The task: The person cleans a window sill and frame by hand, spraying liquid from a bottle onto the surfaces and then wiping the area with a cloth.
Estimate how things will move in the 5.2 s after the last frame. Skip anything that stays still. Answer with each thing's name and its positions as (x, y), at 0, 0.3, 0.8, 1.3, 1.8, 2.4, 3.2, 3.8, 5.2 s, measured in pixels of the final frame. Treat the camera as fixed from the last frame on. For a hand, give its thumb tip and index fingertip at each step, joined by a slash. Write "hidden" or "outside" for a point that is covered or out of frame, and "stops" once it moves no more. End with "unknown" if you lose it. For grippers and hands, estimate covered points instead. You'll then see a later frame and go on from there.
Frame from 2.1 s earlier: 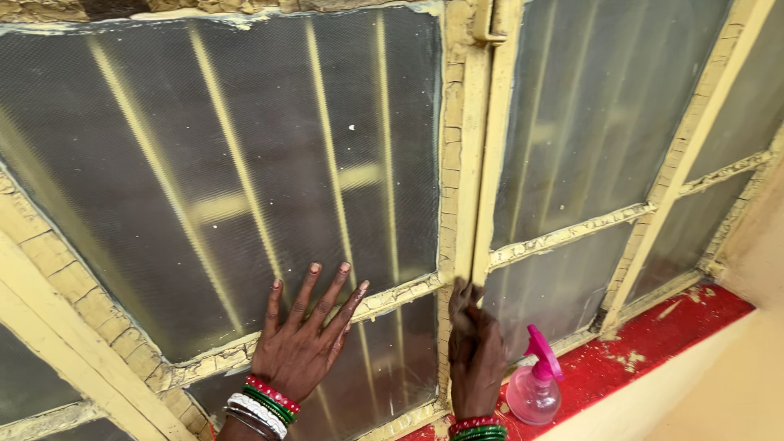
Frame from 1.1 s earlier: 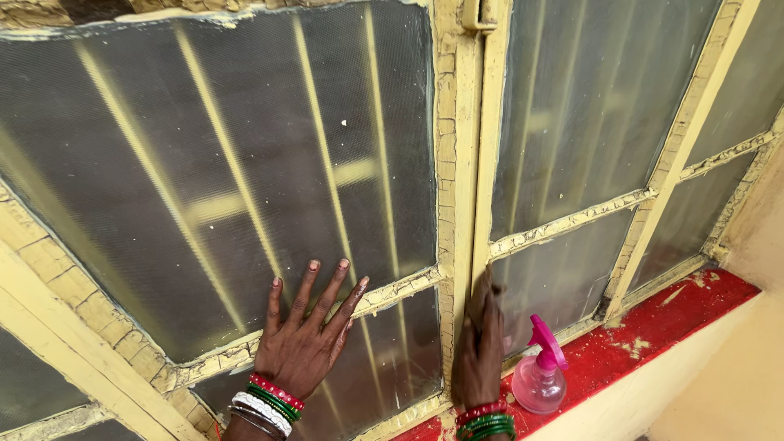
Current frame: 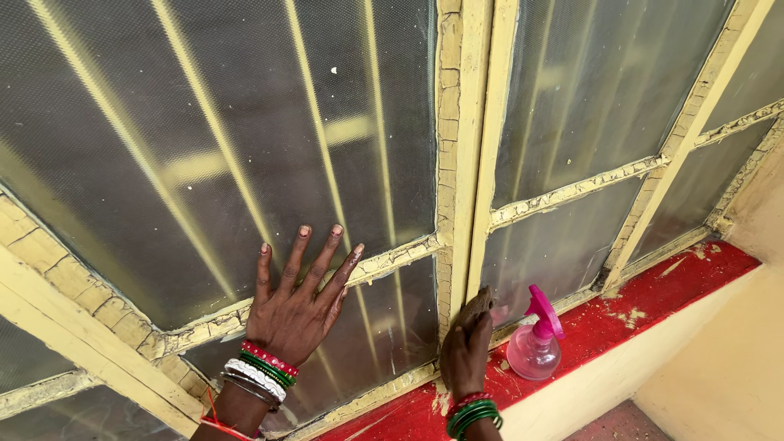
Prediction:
brown cloth: (472, 314) (460, 276) (445, 348) (456, 376) (431, 314) (437, 394) (414, 285) (392, 271) (267, 334)
right hand: (461, 328)/(481, 301) (447, 307)/(465, 271) (446, 352)/(463, 321) (470, 364)/(482, 338) (427, 313)/(443, 277) (445, 400)/(442, 383) (375, 292)/(375, 272) (384, 295)/(372, 268) (213, 354)/(199, 347)

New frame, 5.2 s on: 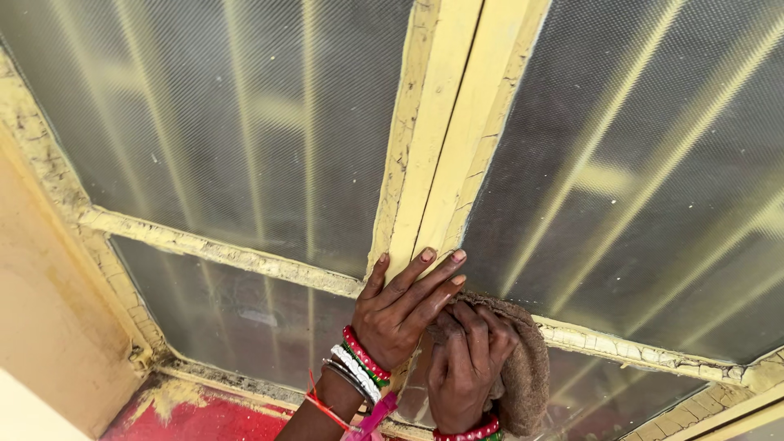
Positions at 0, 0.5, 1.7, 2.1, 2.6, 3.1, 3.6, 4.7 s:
brown cloth: (517, 355) (509, 363) (583, 361) (581, 381) (597, 406) (536, 418) (494, 398) (550, 405)
left hand: (440, 298)/(458, 276) (445, 304)/(465, 281) (441, 299)/(470, 283) (438, 303)/(469, 288) (436, 306)/(474, 289) (433, 311)/(471, 293) (436, 315)/(465, 298) (431, 326)/(465, 311)
right hand: (447, 333)/(442, 318) (451, 347)/(445, 322) (544, 353)/(549, 339) (520, 364)/(533, 347) (522, 374)/(568, 361) (471, 398)/(491, 369) (432, 395)/(424, 359) (511, 410)/(532, 378)

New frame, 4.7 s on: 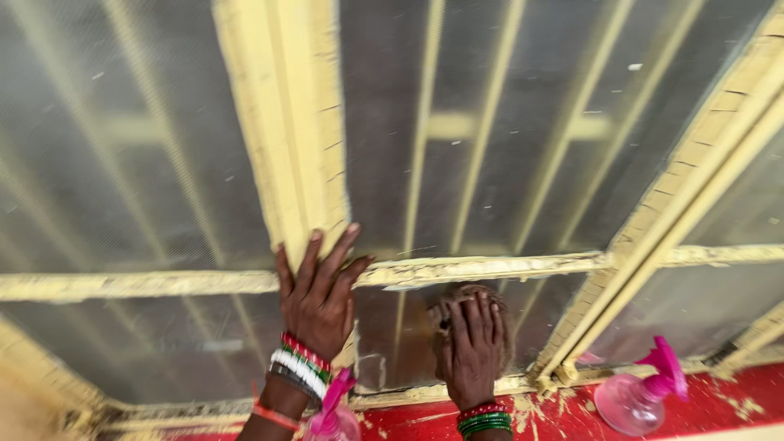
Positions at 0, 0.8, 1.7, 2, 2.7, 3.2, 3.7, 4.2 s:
brown cloth: (472, 312) (540, 311) (537, 311) (524, 319) (508, 321) (494, 326) (517, 328) (526, 355)
left hand: (344, 279)/(366, 257) (419, 324)/(442, 294) (442, 328)/(463, 316) (426, 371)/(443, 354) (406, 387)/(396, 378) (403, 389)/(397, 382) (403, 387)/(392, 381) (404, 381)/(397, 378)
right hand: (442, 328)/(453, 296) (526, 299)/(531, 278) (514, 315)/(539, 285) (475, 314)/(501, 284) (505, 311)/(523, 284) (484, 334)/(498, 300) (496, 338)/(511, 299) (516, 358)/(550, 320)

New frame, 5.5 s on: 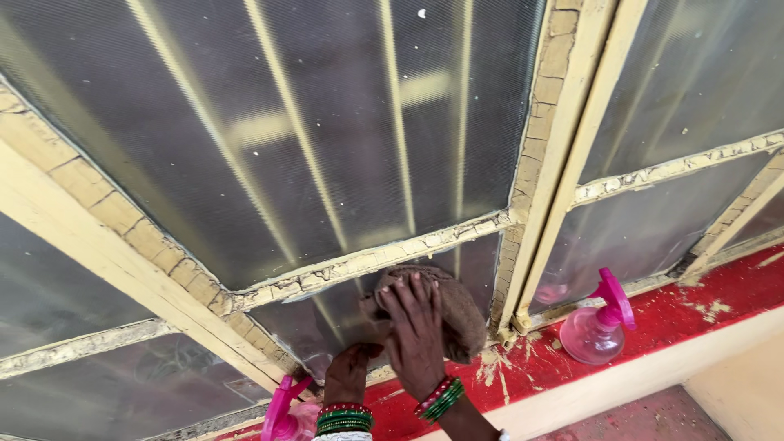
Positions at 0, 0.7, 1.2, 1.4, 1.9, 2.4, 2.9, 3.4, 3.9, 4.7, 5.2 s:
brown cloth: (439, 309) (409, 320) (387, 334) (410, 333) (381, 332) (365, 327) (377, 337) (366, 330) (367, 324) (380, 355) (373, 359)
left hand: (359, 345)/(372, 347) (294, 337)/(309, 321) (258, 373)/(263, 343) (250, 377)/(257, 348) (236, 379)/(252, 360) (235, 380)/(252, 366) (235, 389)/(244, 368) (261, 394)/(253, 369) (272, 395)/(268, 371) (272, 406)/(265, 385) (251, 417)/(244, 396)
right hand: (402, 328)/(396, 292) (400, 327)/(403, 288) (377, 346)/(377, 302) (364, 340)/(383, 291) (334, 357)/(307, 320) (320, 355)/(277, 337) (349, 390)/(291, 352) (335, 380)/(291, 345) (337, 365)/(299, 340) (350, 407)/(311, 378) (343, 405)/(310, 382)

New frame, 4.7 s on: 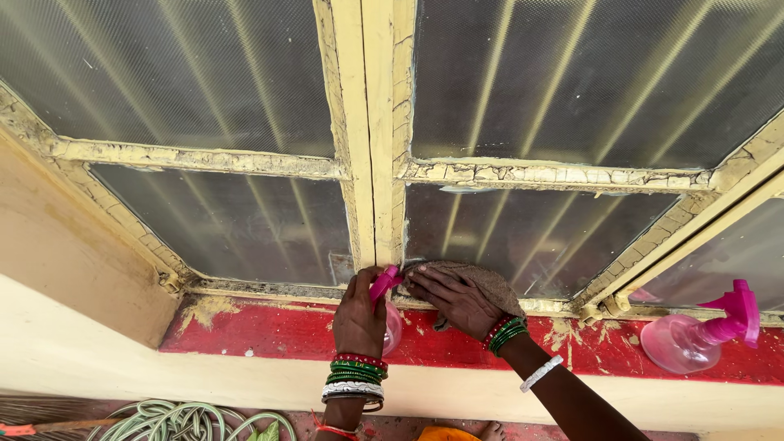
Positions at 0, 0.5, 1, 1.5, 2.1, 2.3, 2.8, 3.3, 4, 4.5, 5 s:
brown cloth: (475, 288) (469, 288) (469, 288) (458, 281) (470, 306) (484, 310) (495, 317) (503, 308) (484, 314) (481, 279) (489, 258)
pink spray bottle: (388, 318) (369, 318) (367, 285) (353, 317) stops
left hand: (379, 291)/(378, 271) (356, 294)/(355, 273) (363, 288)/(365, 267) (386, 290)/(393, 270) (422, 301)/(434, 291) (424, 311)/(432, 301) (428, 335)/(432, 309) (421, 337)/(426, 312) stops
right hand: (430, 324)/(405, 284) (427, 319)/(404, 287) (432, 323)/(411, 289) (420, 309)/(398, 279) (439, 333)/(425, 321) (462, 332)/(440, 307) (474, 334)/(457, 307) (513, 311)/(509, 290) (474, 309)/(476, 292) (447, 276)/(448, 265) (487, 266)/(489, 252)

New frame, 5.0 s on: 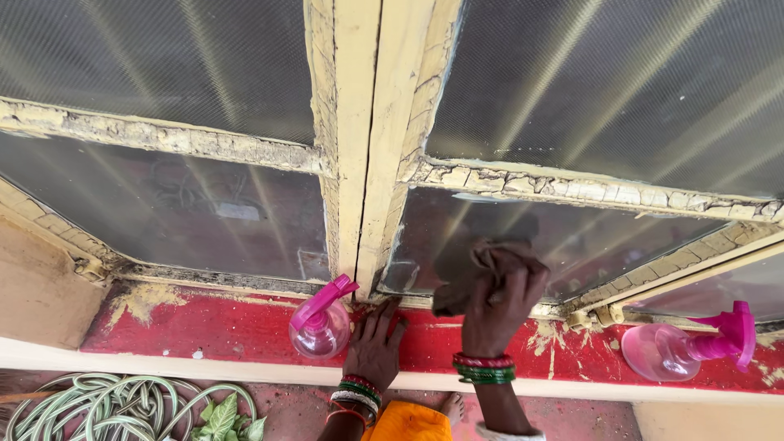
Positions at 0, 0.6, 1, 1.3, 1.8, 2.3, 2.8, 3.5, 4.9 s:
brown cloth: (488, 272) (485, 270) (426, 307) (504, 313) (434, 320) (515, 337) (518, 342) (564, 264) (605, 280)
left hand: (394, 345)/(401, 319) (394, 345)/(402, 319) (395, 346)/(401, 323) (394, 344)/(403, 321) (394, 346)/(400, 323) (393, 345)/(402, 321) (392, 344)/(402, 320) (390, 348)/(399, 324) (432, 325)/(449, 325)
right hand: (484, 280)/(489, 266) (490, 273)/(493, 264) (432, 310)/(425, 296) (545, 301)/(561, 290) (448, 322)/(442, 301) (560, 325)/(571, 310) (505, 351)/(516, 328) (553, 274)/(587, 247) (584, 268)/(632, 263)

